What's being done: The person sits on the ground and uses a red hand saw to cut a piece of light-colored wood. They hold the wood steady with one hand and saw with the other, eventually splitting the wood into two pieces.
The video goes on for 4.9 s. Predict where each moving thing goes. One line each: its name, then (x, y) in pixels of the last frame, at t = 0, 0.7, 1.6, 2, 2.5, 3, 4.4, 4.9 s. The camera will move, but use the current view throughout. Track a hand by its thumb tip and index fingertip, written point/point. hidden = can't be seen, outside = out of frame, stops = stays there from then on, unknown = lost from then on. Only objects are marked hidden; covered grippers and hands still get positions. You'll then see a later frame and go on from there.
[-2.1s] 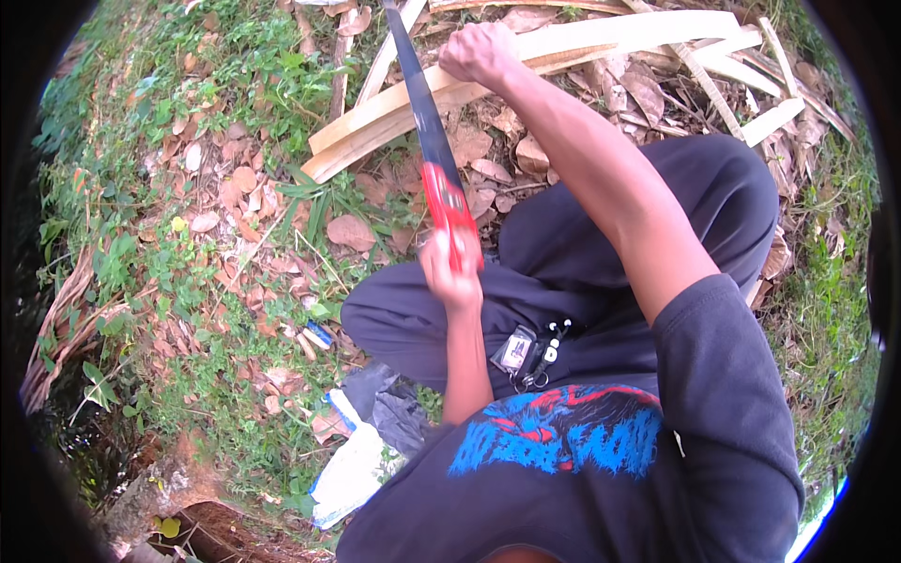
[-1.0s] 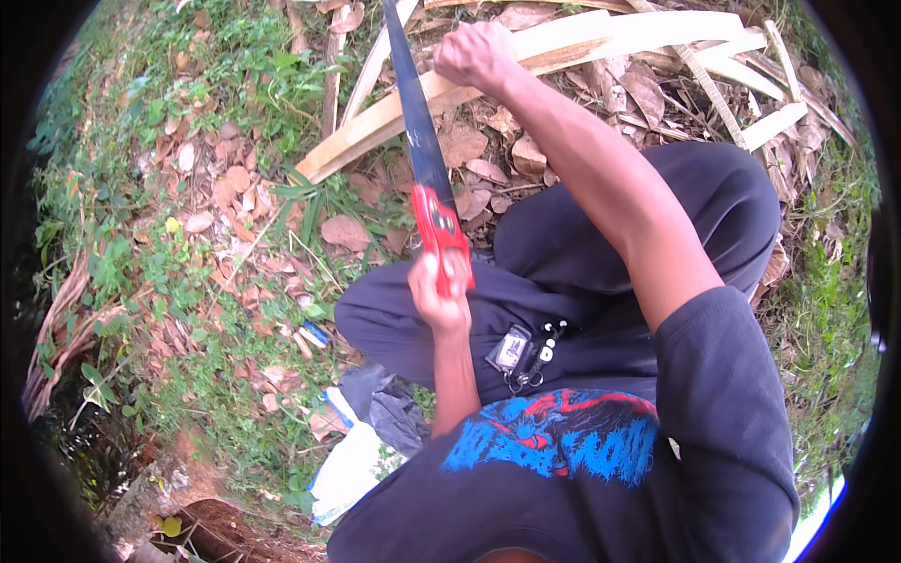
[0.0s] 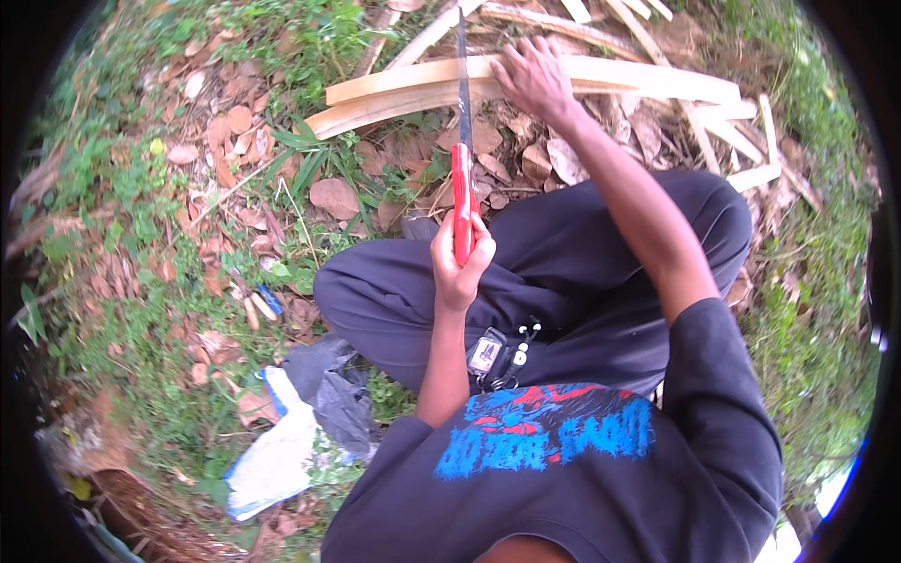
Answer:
red-handled hand saw: (465, 134) (440, 149) (449, 153) (450, 154) (448, 141) (433, 197) (428, 133) (450, 125)
light wood strip with bark on one side: (490, 68) (492, 65) (491, 73) (488, 70) (488, 68) (478, 83) (491, 73) (479, 79)
left hand: (490, 233)/(485, 223) (475, 223)/(472, 231) (476, 211)/(474, 223) (474, 233)/(475, 221) (461, 230)/(463, 231) (401, 326)/(420, 317) (416, 258)/(434, 232) (434, 216)/(449, 211)
right hand: (493, 63)/(507, 47) (499, 41)/(523, 60) (500, 49)/(515, 51) (497, 45)/(515, 54) (492, 50)/(509, 56) (489, 76)/(506, 54) (507, 86)/(498, 54) (478, 67)/(492, 55)

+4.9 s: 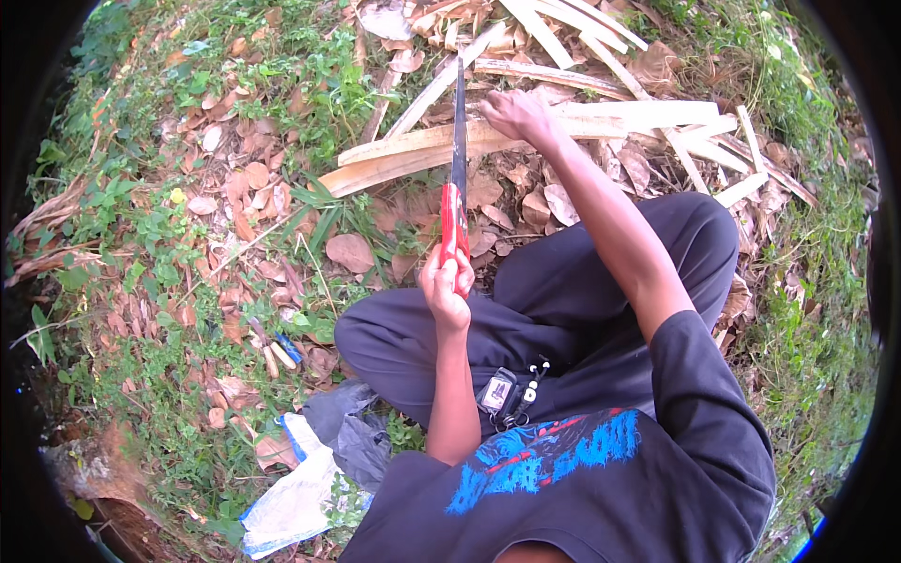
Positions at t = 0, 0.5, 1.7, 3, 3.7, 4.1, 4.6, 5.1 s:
red-handled hand saw: (458, 176) (463, 184) (470, 213) (467, 202) stops
light wood strip with bark on one side: (481, 129) (484, 130) (487, 130) (523, 119) (514, 119) stops
left hand: (446, 261)/(460, 256) (453, 270)/(472, 274) (464, 307)/(478, 311) (453, 283)/(468, 285) (456, 283)/(469, 287) stops
right hand: (480, 117)/(492, 105) (496, 102)/(508, 111) (498, 98)/(508, 111) (533, 137)/(540, 97) stops

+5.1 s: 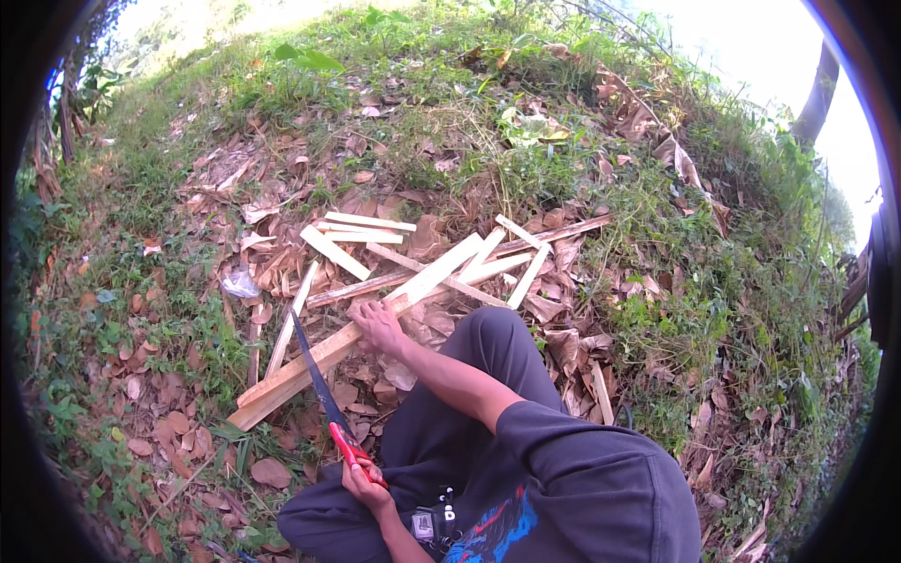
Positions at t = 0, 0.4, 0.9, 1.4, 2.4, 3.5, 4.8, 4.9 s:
red-handled hand saw: (329, 405) (328, 405) (328, 407) (330, 407) (326, 406) (333, 406) (314, 419) (294, 413)
light wood strip with bark on one side: (339, 339) (343, 337) (344, 338) (345, 337) (337, 340) (329, 351) stops
left hand: (351, 465)/(364, 464) (350, 464)/(364, 464) (349, 464)/(364, 464) (351, 464)/(364, 463) (350, 467)/(364, 466) (360, 465)/(373, 467) (330, 484)/(343, 479) (296, 476)/(306, 459)
right hand: (362, 347)/(352, 312) (361, 345)/(352, 313) (360, 345)/(350, 313) (361, 346)/(352, 313) (361, 344)/(348, 316) (339, 322)/(353, 332) (323, 325)/(335, 328) (325, 323)/(335, 324)

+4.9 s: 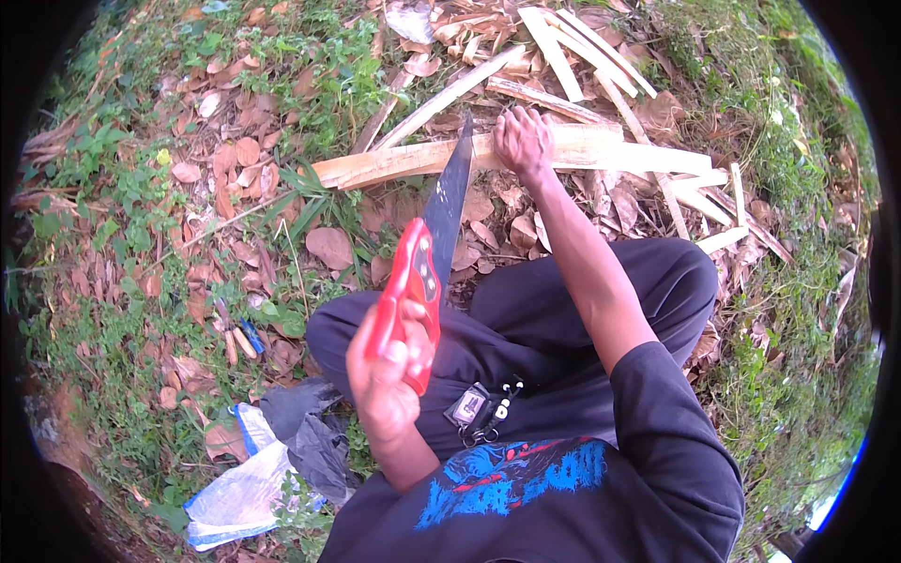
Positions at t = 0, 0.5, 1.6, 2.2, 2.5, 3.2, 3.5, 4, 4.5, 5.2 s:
red-handled hand saw: (438, 236) (261, 183) (268, 191) (280, 182) (293, 190) (456, 163) (466, 163) (462, 181) (461, 235) (461, 206)
left hand: (395, 345)/(412, 305) (129, 164)/(208, 110) (308, 248)/(301, 238) (308, 238)/(306, 225) (287, 265)/(325, 231) (438, 221)/(456, 244) (448, 220)/(461, 242) (449, 246)/(462, 268) (441, 300)/(455, 324) (439, 277)/(432, 284)
right hand: (501, 119)/(509, 126) (489, 147)/(509, 137) (489, 168)/(506, 138) (492, 165)/(504, 133) (492, 148)/(503, 132) (502, 123)/(516, 142) (501, 124)/(510, 142) (499, 131)/(506, 143) (498, 129)/(503, 144) (501, 122)/(512, 141)

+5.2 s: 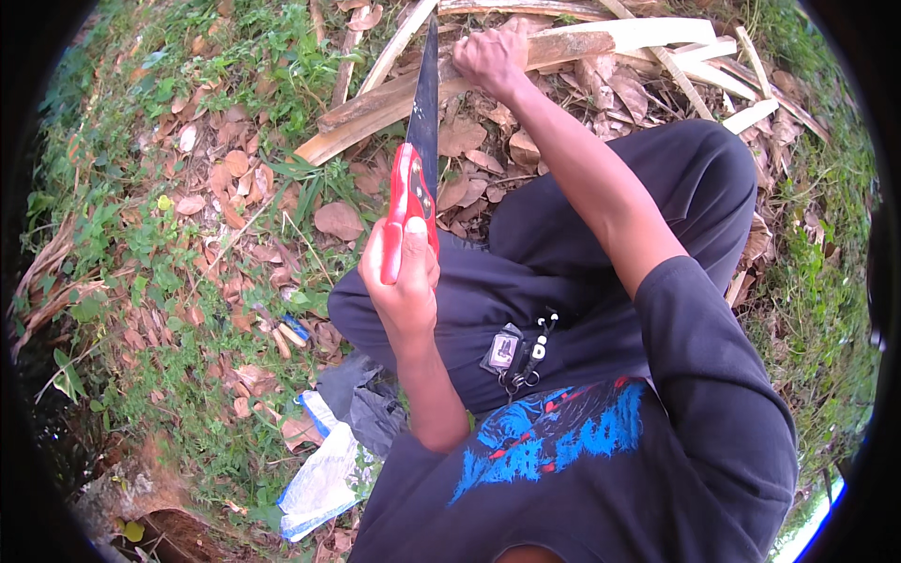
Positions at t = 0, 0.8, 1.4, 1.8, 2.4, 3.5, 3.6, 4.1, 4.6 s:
red-handled hand saw: (421, 141) (410, 177) (418, 127) (409, 145) (420, 68) (416, 97) (416, 78) (424, 159) (411, 79)
left hand: (417, 224)/(417, 232) (405, 261)/(406, 272) (410, 209)/(410, 224) (400, 228)/(404, 236) (415, 124)/(419, 136) (409, 163)/(413, 165) (413, 129)/(416, 130) (427, 191)/(432, 182) (409, 160)/(407, 155)
right hand: (463, 39)/(485, 54) (469, 47)/(474, 49) (468, 46)/(475, 58) (471, 47)/(480, 56) (463, 46)/(471, 57) (455, 53)/(467, 61) (459, 49)/(471, 58) (465, 41)/(476, 47) (457, 56)/(464, 54)

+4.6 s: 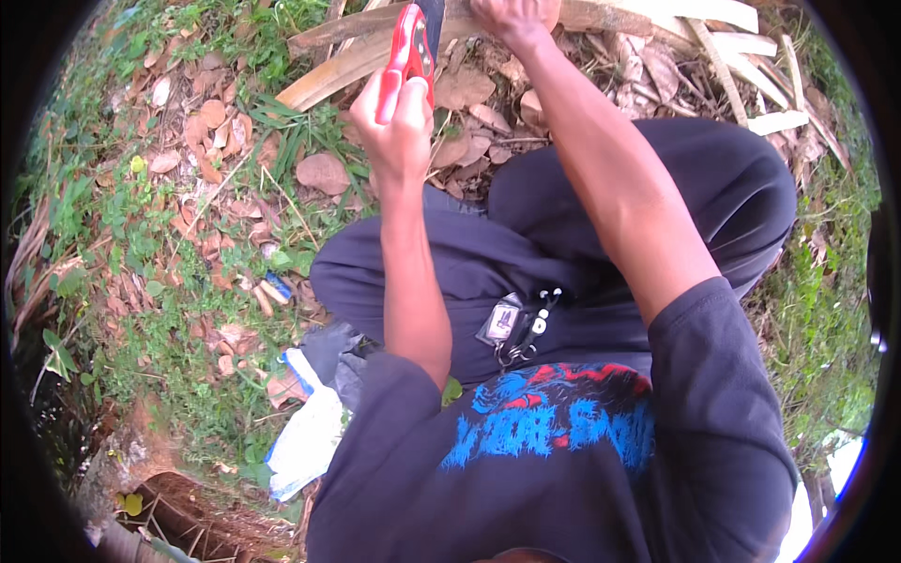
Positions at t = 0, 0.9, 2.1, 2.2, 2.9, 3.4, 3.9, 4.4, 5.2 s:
red-handled hand saw: (425, 17) (439, 70) (428, 90) (428, 93) (443, 27) (433, 126) (442, 102) (428, 123) (423, 109)
light wood strip with bark on one side: (467, 11) (474, 8) (470, 8) (470, 9) (470, 6) (465, 1) outside outside outside
left hand: (414, 110)/(412, 103) (438, 160)/(441, 141) (418, 208)/(421, 198) (427, 217)/(429, 207) (445, 122)/(448, 125) (436, 254)/(437, 254) (447, 228)/(447, 227) (429, 244)/(433, 244) (407, 229)/(424, 234)
right hand: outside outside outside outside outside (480, 8)/outside outside outside outside

